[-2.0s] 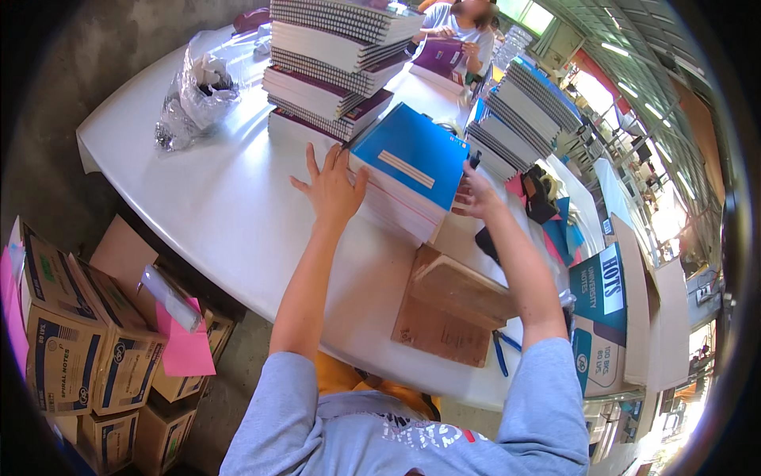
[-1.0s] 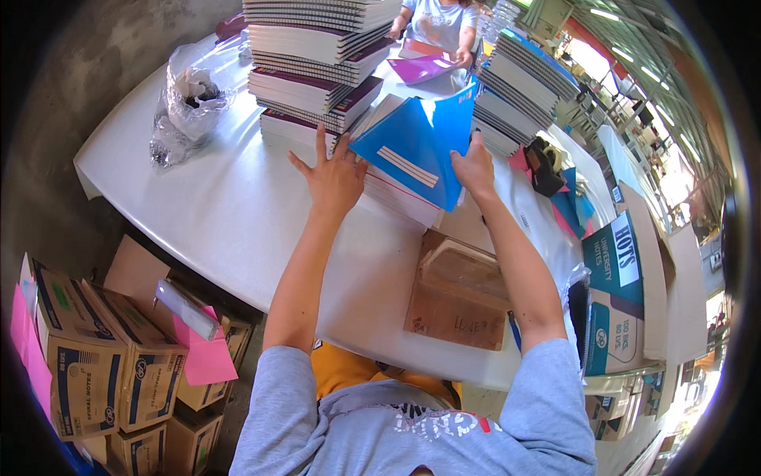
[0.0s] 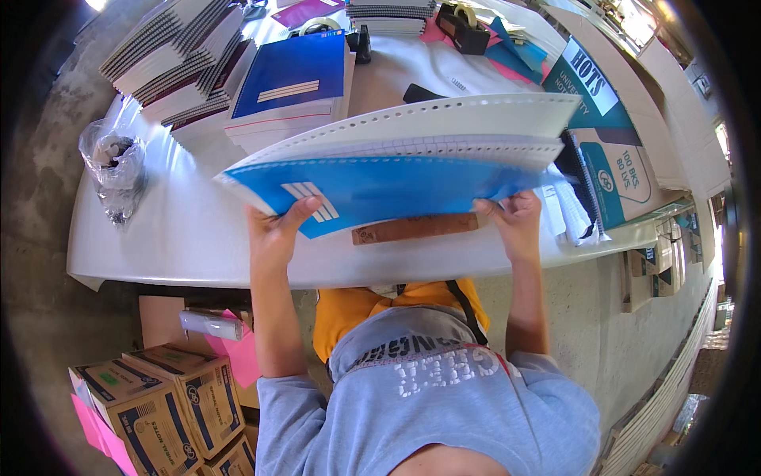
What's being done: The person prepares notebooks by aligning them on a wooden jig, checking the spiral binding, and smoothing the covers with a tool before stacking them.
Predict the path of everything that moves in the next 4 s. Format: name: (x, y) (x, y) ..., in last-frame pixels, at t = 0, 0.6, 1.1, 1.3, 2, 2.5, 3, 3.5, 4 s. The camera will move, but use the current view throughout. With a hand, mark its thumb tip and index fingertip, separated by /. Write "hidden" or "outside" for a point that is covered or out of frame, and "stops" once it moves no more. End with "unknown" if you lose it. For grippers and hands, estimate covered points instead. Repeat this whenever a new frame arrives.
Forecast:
light blue notebook: (386, 178) (407, 202) (382, 53) (370, 59) (355, 159) (339, 149) (339, 152) (340, 160) (343, 159)
black spiral coil: hidden hidden hidden hidden hidden hidden (570, 141) (522, 140) (511, 150)
left hand: (316, 200)/(303, 182) (355, 221)/(337, 205) (329, 140)/(292, 109) (328, 147)/(298, 121) (281, 203)/(255, 179) (507, 151)/(461, 103) (487, 149)/(451, 126) (491, 152)/(459, 134) (487, 157)/(459, 135)
right hand: (472, 207)/(494, 167) (468, 215)/(480, 175) (484, 87)/(493, 62) (466, 86)/(471, 59) (540, 147)/(541, 123) (542, 150)/(550, 137) (573, 137)/(570, 121) (532, 145)/(523, 126) (520, 150)/(499, 143)

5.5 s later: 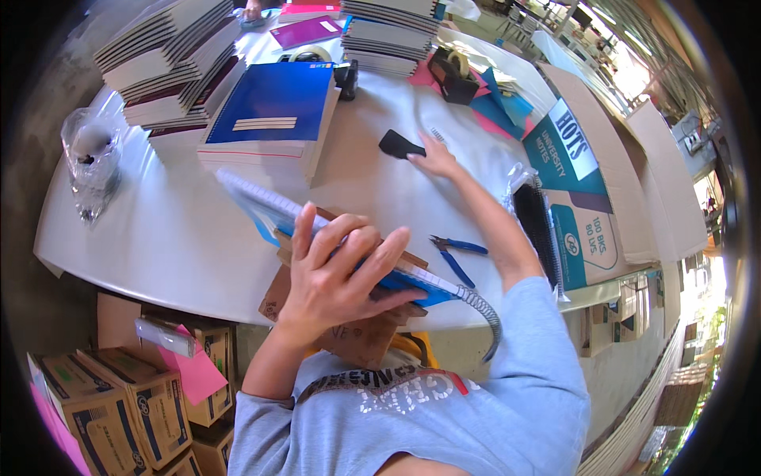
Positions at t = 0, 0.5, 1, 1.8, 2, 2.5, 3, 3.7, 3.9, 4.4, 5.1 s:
light blue notebook: (285, 226) (289, 226) (288, 229) (298, 221) (297, 221) (301, 221) (369, 235) (374, 240) (376, 232) (363, 229) (354, 232)
wooden jig: (347, 319) (339, 327) (314, 314) (334, 317) (330, 311) stops
black rubber pad: (401, 146) (444, 149) (436, 147) (508, 280) (478, 274) (478, 230) (491, 217) (422, 226) (415, 179) (313, 178) (370, 129)
black spiral coil: (485, 313) (486, 321) (484, 303) (485, 295) (491, 290) (477, 284) (479, 268) (455, 255) (440, 234) (409, 215) (373, 215)
left hand: (413, 290)/(397, 242) (425, 300)/(381, 264) (427, 294)/(378, 264) (439, 288)/(384, 253) (437, 291)/(384, 259) (434, 292)/(388, 227) (374, 241)/(309, 190) (351, 229)/(291, 187) (348, 221)/(280, 176) (313, 204)/(244, 166) (270, 195)/(239, 174)
right hand: (412, 155)/(414, 134) (436, 175)/(451, 163) (449, 165)/(431, 145) (501, 298)/(480, 279) (471, 280)/(453, 264) (465, 237)/(454, 227) (464, 227)/(454, 209) (406, 196)/(382, 180) (384, 178)/(352, 155) (331, 169)/(302, 151) (397, 146)/(376, 131)

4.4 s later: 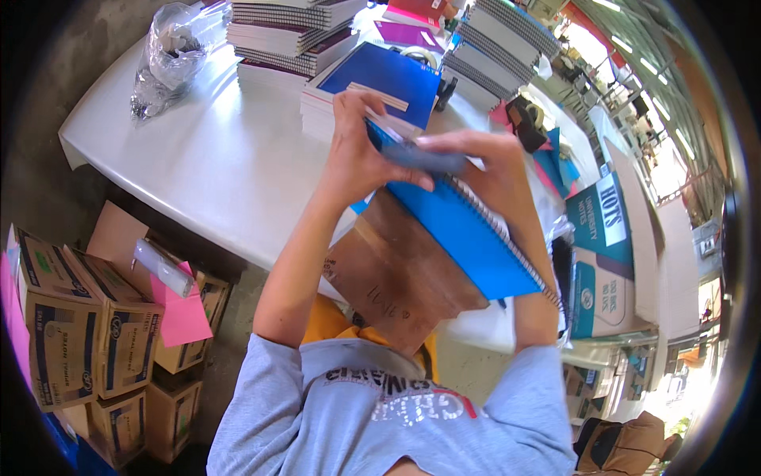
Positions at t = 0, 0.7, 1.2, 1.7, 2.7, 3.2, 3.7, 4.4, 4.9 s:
light blue notebook: (446, 220) (435, 221) (466, 78) (428, 233) (303, 77) (213, 194) stops
dark blue notebook: (383, 83) (383, 83) (383, 83) (383, 83) (383, 83) (383, 83) (387, 82) (396, 91) (398, 86)
wooden jig: (398, 274) (398, 274) (398, 274) (398, 274) (398, 274) (398, 274) (439, 257) (421, 262) (421, 262)
black rubber pad: (426, 158) (463, 142) (515, 196) stops
blue-handled pliers: (502, 303) (502, 303) (502, 269) (519, 364) (523, 319) (504, 249) (507, 258) stops
black spiral coil: (490, 221) (456, 212) outside (485, 280) (192, 31) (178, 174) (172, 179) stops
left hand: (427, 178)/(389, 117) (397, 154)/(369, 124) outside (451, 315)/(472, 306) (147, 160)/(143, 148) (163, 208)/(121, 218) (411, 260)/(395, 204) (364, 113)/(334, 93) (354, 119)/(322, 88)
right hand: (459, 155)/(445, 130) (487, 164)/(475, 145) (480, 279)/(502, 256) (486, 355)/(511, 329) (503, 323)/(510, 296) (497, 251)/(510, 238) (432, 97)/(428, 112) (427, 107)/(422, 111) (427, 100)/(437, 95)

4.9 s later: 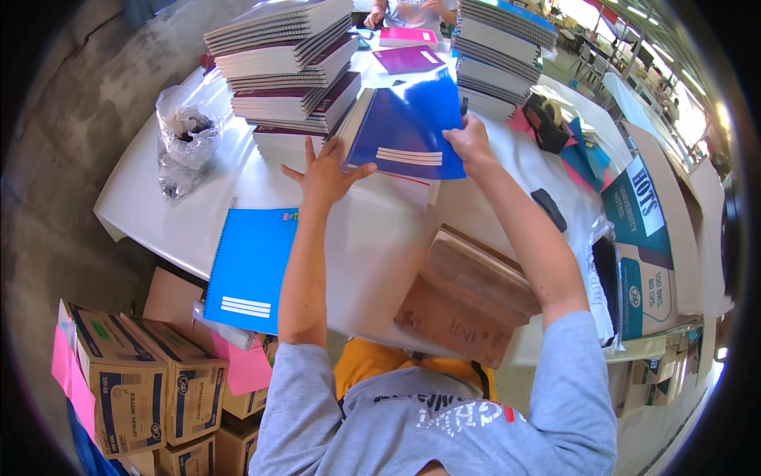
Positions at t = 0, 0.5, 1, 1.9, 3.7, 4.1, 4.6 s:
dark blue notebook: (411, 129) (415, 117) (504, 207) (511, 257) (529, 245) (536, 246) (529, 245)
left hand: (377, 171)/(339, 144) (376, 166)/(332, 136) (390, 230)/(370, 196) (390, 290)/(395, 264) (569, 285)/(558, 258) (574, 287)/(562, 261) (573, 282)/(555, 253)
right hand: (444, 132)/(452, 123) (442, 120)/(442, 110) (570, 267)/(595, 220) (542, 314)/(573, 285) (605, 299)/(604, 269) (595, 288)/(593, 272) (595, 292)/(593, 268)

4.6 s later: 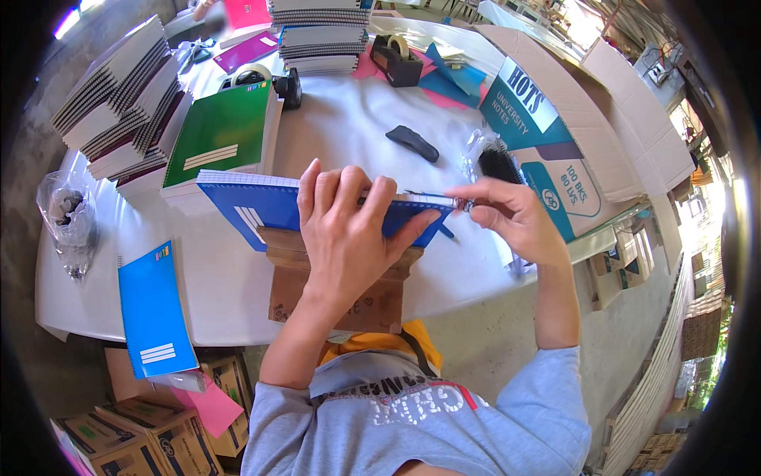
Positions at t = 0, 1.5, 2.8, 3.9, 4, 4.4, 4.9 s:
dark blue notebook: (289, 206) (328, 224) (287, 229) (340, 222) (340, 228) (342, 230) (334, 235)
wooden jig: (315, 282) (349, 288) (328, 301) (344, 285) stops
black rubber pad: (413, 142) (406, 139) (462, 218) (389, 155) (463, 245) (431, 167) (352, 198)
black spiral coil: (464, 206) (493, 281) (482, 247) (454, 212) (385, 211) (424, 212) (398, 226)
left hand: (428, 216)/(387, 192) (392, 255)/(350, 226) (421, 253)/(373, 239) (346, 213)/(283, 187) (350, 212)/(286, 187) (339, 215)/(276, 191) (322, 208)/(261, 190)
right hand: (466, 217)/(451, 190) (420, 162)/(419, 144) (464, 226)/(450, 223) (413, 187)/(396, 182) (409, 187)/(398, 182) (385, 166)/(363, 163) (351, 181)/(318, 174)

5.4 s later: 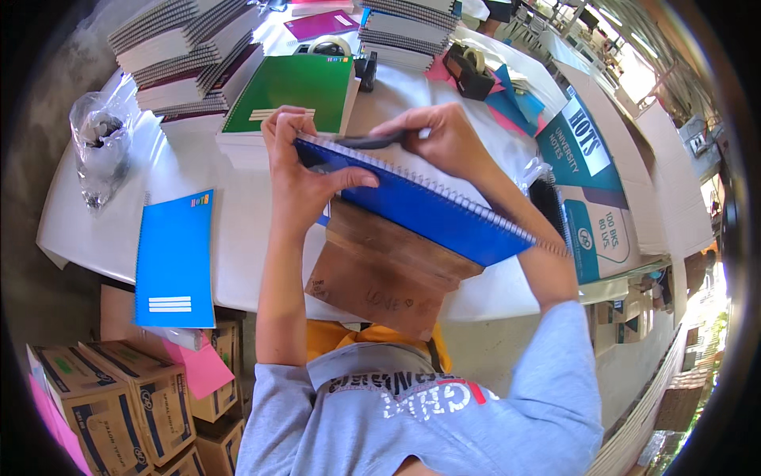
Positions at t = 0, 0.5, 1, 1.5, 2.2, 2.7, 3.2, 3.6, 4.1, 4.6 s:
dark blue notebook: (410, 208) (408, 217) (413, 200) (394, 227) (395, 223) (394, 180) (163, 266) (157, 271) stops
green notebook: (291, 92) (291, 92) (291, 92) (291, 92) (291, 92) (291, 92) (291, 92) (291, 92) (310, 99) (314, 71)
black rubber pad: (371, 140) (337, 147) (485, 172) stops
blue-handled pliers: (509, 218) (509, 218) (509, 218) (519, 232) (493, 360) (500, 324) (477, 212) (485, 214) stops
black spiral coil: (440, 190) (433, 203) (438, 174) (477, 259) (468, 252) (371, 157) (125, 273) stops
left hand: (377, 184)/(313, 134) (365, 192)/(305, 126) (288, 111)/(297, 119) (434, 297)/(450, 288) (417, 305)/(455, 287) (272, 235)/(242, 215) (133, 320)/(124, 316) (220, 160)/(192, 144) (269, 149)/(249, 136) (256, 173)/(261, 156)
right hand: (404, 147)/(378, 135) (360, 146)/(335, 131) (493, 185)/(494, 165) (496, 236)/(506, 219) (448, 347)/(462, 315) (497, 323)/(497, 289) (475, 219)/(483, 202) (396, 103)/(396, 108) (359, 98)/(348, 104) (373, 83)/(381, 69)

